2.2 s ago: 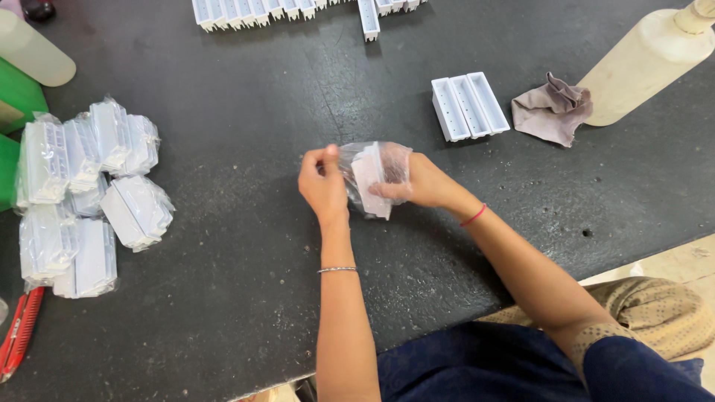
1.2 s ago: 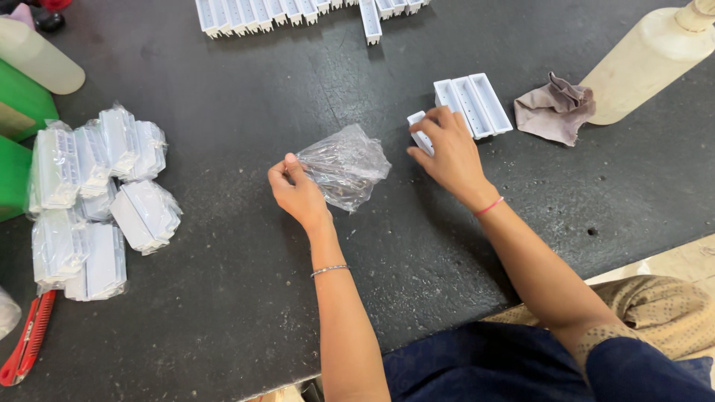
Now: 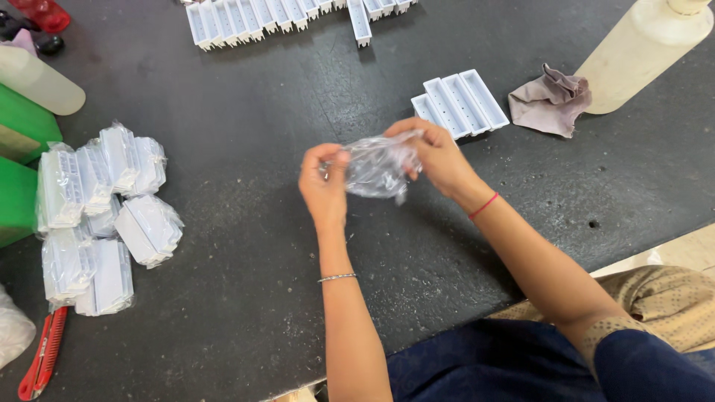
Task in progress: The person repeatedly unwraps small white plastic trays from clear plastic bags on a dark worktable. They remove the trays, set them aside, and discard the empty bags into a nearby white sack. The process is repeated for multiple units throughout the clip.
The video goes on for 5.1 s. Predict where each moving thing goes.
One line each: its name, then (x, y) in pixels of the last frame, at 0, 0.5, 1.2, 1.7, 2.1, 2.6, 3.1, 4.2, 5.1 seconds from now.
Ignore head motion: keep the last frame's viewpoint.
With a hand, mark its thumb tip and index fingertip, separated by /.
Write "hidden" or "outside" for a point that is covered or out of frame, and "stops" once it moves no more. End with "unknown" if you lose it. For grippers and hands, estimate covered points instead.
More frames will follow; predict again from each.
clear plastic bag: (378, 165) (369, 145) (376, 157) (433, 156) (627, 176) hidden hidden hidden hidden
left hand: (345, 150)/(338, 149) (371, 165)/(375, 152) (378, 155)/(371, 150) (429, 172)/(429, 157) (401, 172)/(401, 164) (339, 172)/(337, 167) (365, 174)/(362, 167) (362, 142)/(361, 137) (316, 152)/(315, 148)
right hand: (401, 141)/(389, 132) (383, 167)/(374, 136) (395, 157)/(380, 144) (433, 176)/(427, 146) (636, 186)/(640, 162) outside (628, 279)/(635, 262) (441, 148)/(441, 135) (470, 96)/(467, 87)

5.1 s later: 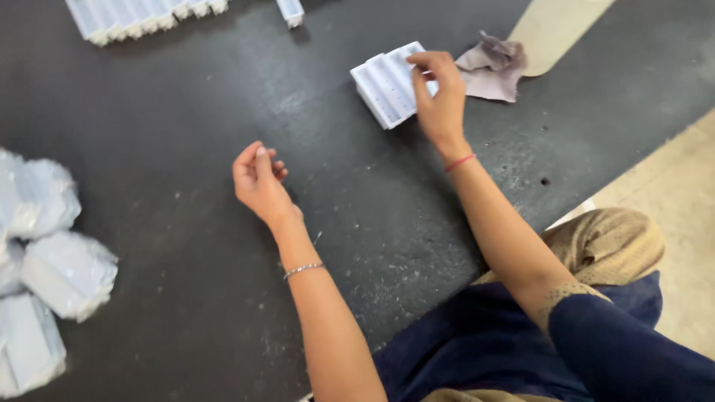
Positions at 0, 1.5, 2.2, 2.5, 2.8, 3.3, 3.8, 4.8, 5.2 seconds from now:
white plastic tray: (375, 95) (332, 117) (333, 118) (332, 116) (331, 115) (337, 121) stops
white plastic tray: (390, 86) (350, 110) (350, 109) (352, 108) (354, 108) stops
white plastic tray: (407, 79) (366, 105) (365, 100) (370, 104) (379, 97) stops
white plastic tray: (422, 67) (384, 97) (381, 83) (383, 91) (393, 86) (389, 85) (391, 81) (396, 82) (397, 85)
clear plastic bag: (69, 274) (69, 274) (69, 274) (69, 274) (69, 274) (69, 274) (69, 274) (69, 274) (78, 252)
white plastic tray: (80, 267) (80, 267) (80, 267) (80, 267) (80, 267) (80, 267) (80, 267) (80, 267) (128, 240)
left hand: (263, 149)/(261, 145) (353, 146)/(348, 146) (346, 147)/(325, 122) (377, 162)/(369, 131) (373, 159)/(367, 136) (371, 156)/(340, 115) (370, 159)/(336, 122) (277, 152)/(224, 148) (125, 225)/(42, 241)
right hand: (417, 70)/(413, 61) (400, 85)/(398, 63) (366, 110)/(365, 86) (381, 112)/(383, 82) (390, 106)/(391, 88) (392, 97)/(389, 93) (397, 95)/(392, 86) (413, 73)/(403, 69) (413, 69)/(410, 65)

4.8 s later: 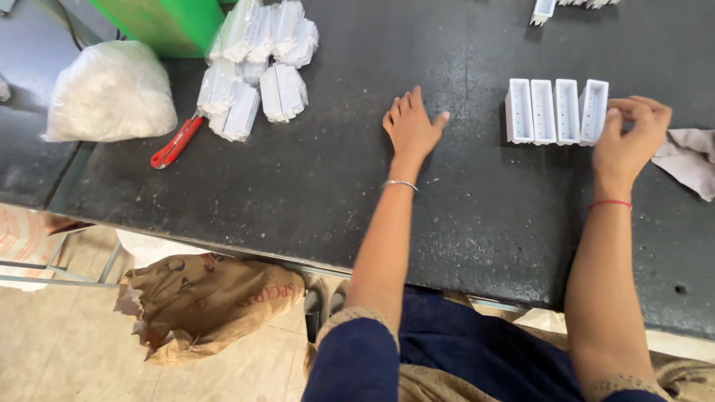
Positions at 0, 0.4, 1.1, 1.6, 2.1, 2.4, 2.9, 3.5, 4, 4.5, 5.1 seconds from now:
clear plastic bag: (284, 92) (289, 87) (377, 99) (472, 127) (471, 135) (471, 133) (483, 133) (440, 134) (452, 139) (453, 136) (435, 135)
white plastic tray: (293, 90) (325, 94) (381, 100) (478, 126) (472, 134) (473, 133) (484, 135) (448, 136) (456, 142) (457, 139) (442, 139)
left hand: (445, 111)/(412, 83) (317, 92)/(275, 69) (382, 115)/(360, 91) (453, 122)/(454, 106) (462, 130)/(465, 112) (465, 135)/(470, 112) (474, 134)/(477, 127) (414, 127)/(414, 117) (448, 133)/(447, 112) (450, 132)/(446, 118) (402, 104)/(406, 107)
right hand: (616, 117)/(608, 108) (619, 113)/(619, 108) (482, 137)/(479, 126) (465, 145)/(467, 128) (483, 137)/(485, 120) (485, 137)/(482, 117) (489, 140)/(493, 132) (462, 163)/(464, 156) (471, 149)/(472, 143) (459, 157)/(466, 134) (461, 156)/(469, 155)

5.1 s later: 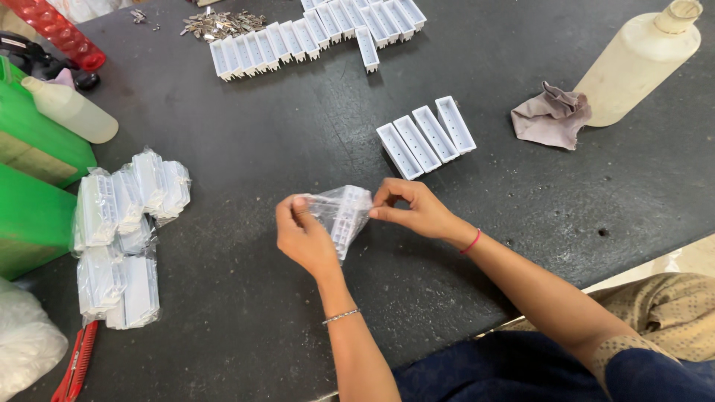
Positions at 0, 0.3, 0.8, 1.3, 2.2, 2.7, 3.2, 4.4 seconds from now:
clear plastic bag: (340, 218) (335, 213) (347, 211) (348, 212) hidden hidden (347, 202) (348, 210)
white plastic tray: (347, 220) (331, 214) (347, 211) (350, 212) hidden hidden (352, 206) (351, 210)
left hand: (296, 199)/(302, 198) (316, 192)/(314, 198) (360, 187)/(354, 192) (327, 189)/(326, 196) unknown
right hand: (375, 215)/(381, 210) (381, 201)/(384, 193) (369, 221)/(363, 191) (365, 231)/(365, 219) unknown

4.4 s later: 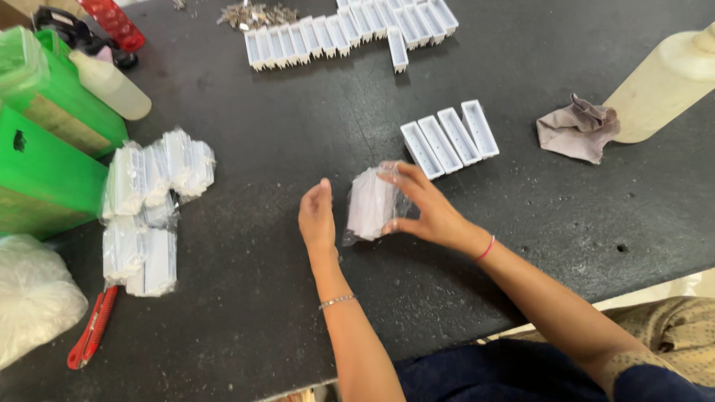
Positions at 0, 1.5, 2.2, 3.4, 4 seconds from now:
clear plastic bag: (378, 203) (405, 200) (325, 181) (380, 193) (407, 205)
white plastic tray: (381, 203) (397, 202) (404, 174) (407, 154) (407, 154)
white plastic tray: (361, 204) (373, 205) (315, 209) (363, 201) (383, 210)
left hand: (325, 182)/(325, 185) (377, 182)/(380, 177) (284, 195)/(293, 193) (331, 179)/(346, 176) (365, 181)/(370, 180)
right hand: (386, 233)/(381, 175) (401, 195)/(406, 171) (410, 186)/(423, 178) (404, 194)/(397, 184) (391, 215)/(392, 187)

